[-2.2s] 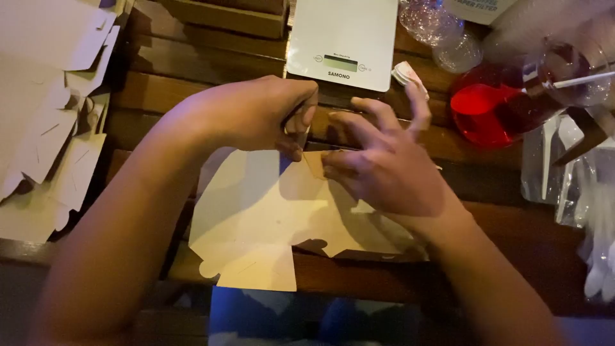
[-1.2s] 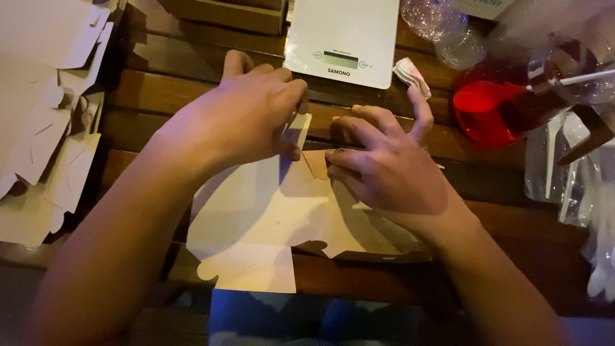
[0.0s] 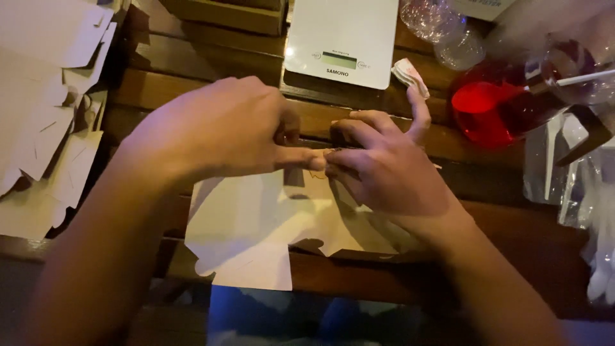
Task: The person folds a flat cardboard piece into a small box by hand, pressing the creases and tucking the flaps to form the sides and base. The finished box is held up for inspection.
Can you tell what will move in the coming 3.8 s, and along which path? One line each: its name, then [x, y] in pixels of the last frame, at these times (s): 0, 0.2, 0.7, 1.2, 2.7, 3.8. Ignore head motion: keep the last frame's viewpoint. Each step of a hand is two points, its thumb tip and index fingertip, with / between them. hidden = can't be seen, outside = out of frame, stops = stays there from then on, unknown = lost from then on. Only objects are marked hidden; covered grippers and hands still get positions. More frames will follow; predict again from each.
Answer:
brown cardboard box blank: [307, 199] [308, 199] [307, 202] [290, 205] stops
left hand: [327, 165]/[276, 157] [297, 170]/[289, 163] [259, 182]/[253, 160] [253, 181]/[240, 129] [228, 181]/[221, 122] [229, 182]/[224, 122]
right hand: [322, 171]/[326, 163] [327, 173]/[324, 166] [326, 171]/[325, 167] [275, 177]/[284, 176] [244, 181]/[264, 170] [264, 181]/[266, 164]

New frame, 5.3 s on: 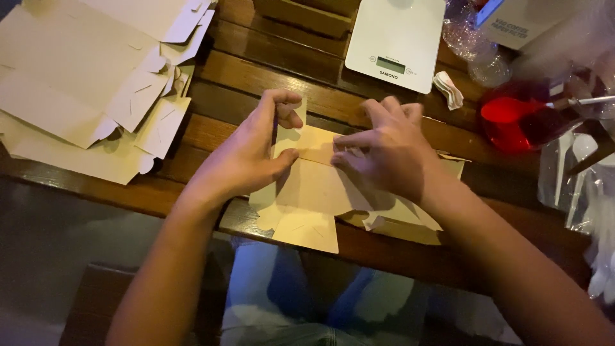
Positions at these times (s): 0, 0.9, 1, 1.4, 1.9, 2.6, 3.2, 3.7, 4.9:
right hand: [333, 167]/[335, 145] [322, 160]/[324, 135] [312, 155]/[313, 134] [336, 161]/[334, 142] [302, 159]/[308, 144] [312, 152]/[310, 144] [320, 162]/[313, 146] [343, 158]/[338, 147] [322, 159]/[321, 147]

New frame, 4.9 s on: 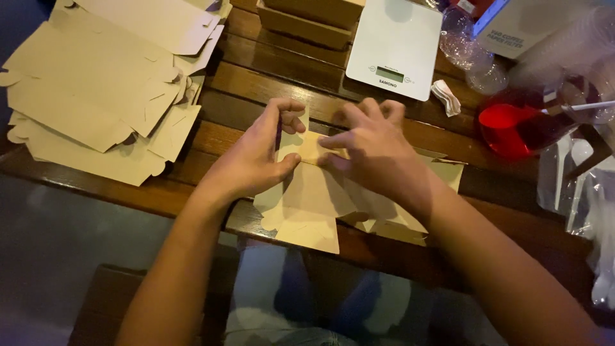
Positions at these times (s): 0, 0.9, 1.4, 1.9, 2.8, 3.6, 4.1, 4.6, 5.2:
left hand: [294, 160]/[300, 109] [295, 162]/[292, 84] [295, 163]/[296, 142] [296, 163]/[295, 144] [297, 164]/[292, 147] [297, 162]/[291, 149] [295, 162]/[292, 147] [295, 163]/[291, 147] [294, 162]/[288, 150]
right hand: [324, 163]/[322, 152] [352, 165]/[348, 153] [346, 168]/[352, 158] [304, 139]/[308, 143] [305, 138]/[292, 138] [307, 135]/[294, 135] [309, 137]/[289, 134] [310, 141]/[300, 143] [297, 135]/[283, 132]

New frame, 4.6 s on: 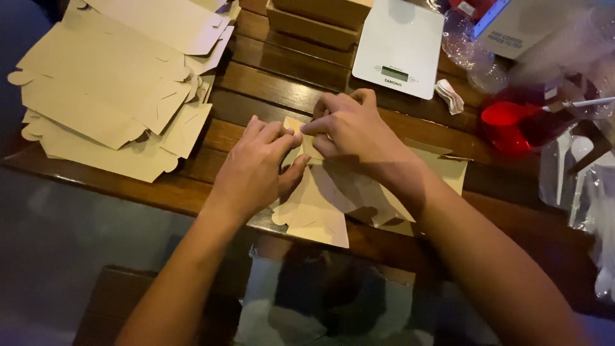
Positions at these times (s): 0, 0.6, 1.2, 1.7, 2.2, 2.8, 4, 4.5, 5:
brown cardboard box blank: [354, 181] [352, 180] [353, 179] [353, 181] [354, 180] [354, 180] [355, 185] [369, 189] [365, 190]
left hand: [305, 159]/[300, 144] [304, 159]/[298, 147] [301, 159]/[297, 147] [301, 160]/[297, 147] [302, 161]/[298, 146] [300, 161]/[298, 146] [304, 159]/[301, 132] [302, 152]/[292, 98] [304, 152]/[295, 88]
right hand: [319, 138]/[309, 141] [306, 133]/[292, 130] [312, 134]/[297, 131] [325, 137]/[304, 138] [324, 138]/[304, 137] [306, 134]/[298, 134] [340, 130]/[318, 109] [460, 116]/[472, 87] [485, 132]/[488, 114]

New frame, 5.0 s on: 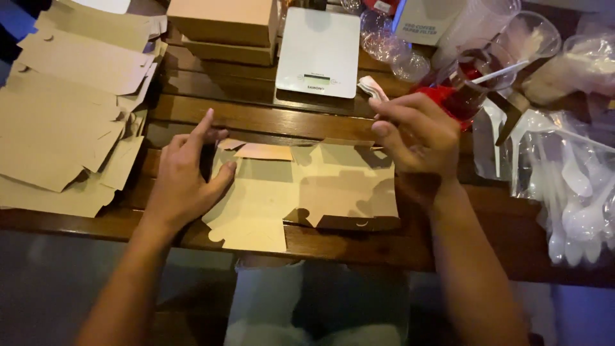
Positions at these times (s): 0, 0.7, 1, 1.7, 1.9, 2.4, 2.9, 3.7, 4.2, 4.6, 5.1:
brown cardboard box blank: [300, 192] [300, 197] [282, 198] [335, 219] [338, 219] [338, 220] [337, 216] [337, 217] [337, 219] [340, 217] [340, 210]
left hand: [233, 165]/[211, 108] [229, 165]/[234, 161] [204, 174]/[202, 170] [297, 298]/[271, 254] [280, 300]/[273, 242] [297, 109]/[293, 99] [299, 130]/[302, 115] [302, 140]/[309, 123] [295, 143]/[305, 131] [364, 150]/[381, 131] [357, 148]/[367, 138]
right hand: [375, 121]/[376, 104] [384, 116]/[381, 103] [387, 108]/[390, 92] [357, 142]/[370, 111] [357, 148]/[368, 112] [379, 153]/[373, 115] [372, 149]/[368, 117] [372, 142]/[367, 130] [375, 156]/[366, 131] [373, 154]/[370, 126] [381, 153]/[378, 119]

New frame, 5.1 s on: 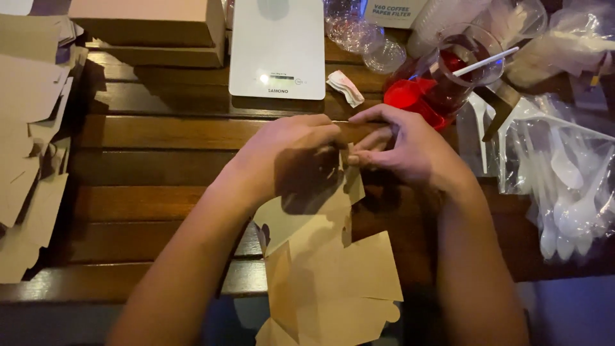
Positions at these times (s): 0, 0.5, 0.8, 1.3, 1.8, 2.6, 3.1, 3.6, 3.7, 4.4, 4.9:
left hand: [327, 163]/[337, 150] [323, 154]/[334, 153] [320, 151]/[326, 154] [313, 156]/[327, 152] [324, 151]/[331, 154] [324, 152]/[340, 149] [325, 162]/[340, 149] [338, 165]/[344, 156] [335, 167]/[341, 158] [339, 175]/[337, 162] [343, 175]/[340, 166]
right hand: [356, 163]/[349, 122] [352, 156]/[345, 108] [347, 155]/[355, 104] [344, 155]/[359, 101] [343, 156]/[356, 101] [349, 154]/[353, 106] [345, 155]/[346, 111] [349, 153]/[347, 119] [350, 154]/[342, 121] [360, 145]/[356, 108] [359, 139]/[358, 106]

